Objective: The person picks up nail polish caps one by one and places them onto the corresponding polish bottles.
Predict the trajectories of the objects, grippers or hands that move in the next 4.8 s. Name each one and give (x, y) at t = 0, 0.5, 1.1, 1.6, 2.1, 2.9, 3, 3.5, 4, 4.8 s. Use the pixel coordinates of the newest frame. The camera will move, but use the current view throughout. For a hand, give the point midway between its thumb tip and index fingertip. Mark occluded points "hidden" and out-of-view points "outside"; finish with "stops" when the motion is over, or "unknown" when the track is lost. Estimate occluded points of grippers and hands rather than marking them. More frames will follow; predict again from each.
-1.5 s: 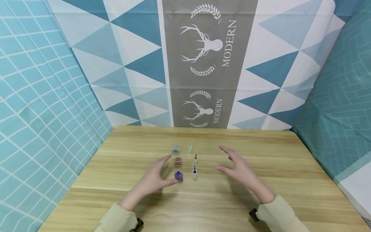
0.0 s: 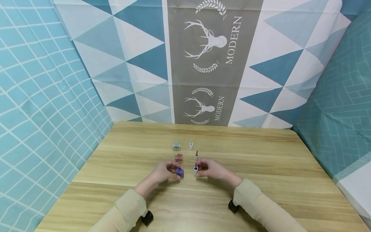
purple nail polish bottle: (180, 173) (180, 172) (181, 171) (181, 168) (184, 165) (191, 154) (193, 154) (200, 152) (203, 157) (203, 163)
white cap with purple brush: (196, 170) (196, 170) (200, 166) (208, 161) (219, 151) (234, 134) (235, 133) (235, 133) (231, 139) (227, 152)
left hand: (176, 175) (177, 175) (177, 174) (178, 170) (181, 167) (188, 157) (190, 156) (198, 153) (201, 158) (200, 165)
right hand: (192, 174) (191, 174) (196, 170) (204, 165) (215, 156) (231, 140) (231, 138) (234, 138) (230, 142) (225, 154)

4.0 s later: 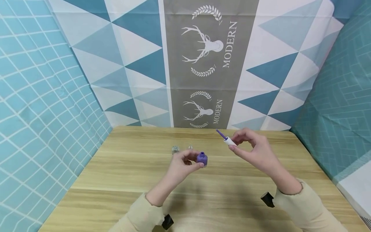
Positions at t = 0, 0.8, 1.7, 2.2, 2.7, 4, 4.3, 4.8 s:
purple nail polish bottle: (202, 160) (201, 166) (203, 169) (203, 171) (204, 172) (208, 170) (208, 169) (210, 166)
white cap with purple brush: (229, 142) (226, 155) (225, 161) (225, 161) (222, 163) (214, 159) (214, 158) (214, 155)
left hand: (200, 161) (199, 168) (202, 172) (202, 173) (203, 173) (207, 169) (207, 168) (208, 165)
right hand: (229, 145) (223, 156) (222, 162) (221, 163) (218, 165) (211, 159) (211, 158) (210, 156)

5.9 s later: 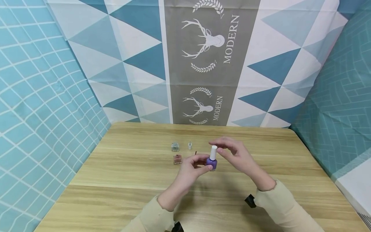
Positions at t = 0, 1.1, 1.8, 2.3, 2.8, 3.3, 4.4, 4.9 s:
right hand: (210, 148) (210, 151) (212, 152) (211, 152) (211, 153) (211, 153) (210, 153) (211, 156)

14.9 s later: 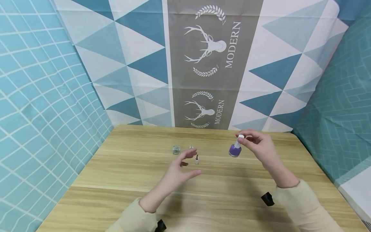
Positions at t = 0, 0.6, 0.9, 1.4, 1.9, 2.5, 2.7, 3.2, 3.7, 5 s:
purple nail polish bottle: (235, 151) (243, 147) (243, 148) (242, 150) (244, 152) stops
white cap with purple brush: (239, 141) (247, 138) (247, 140) (246, 143) (247, 145) stops
left hand: (197, 161) (178, 157) (173, 157) (173, 160) (174, 161) (176, 163) stops
right hand: (236, 138) (244, 136) (244, 138) (244, 140) (244, 142) (245, 143) (245, 144) (245, 144) (247, 140) (212, 146)

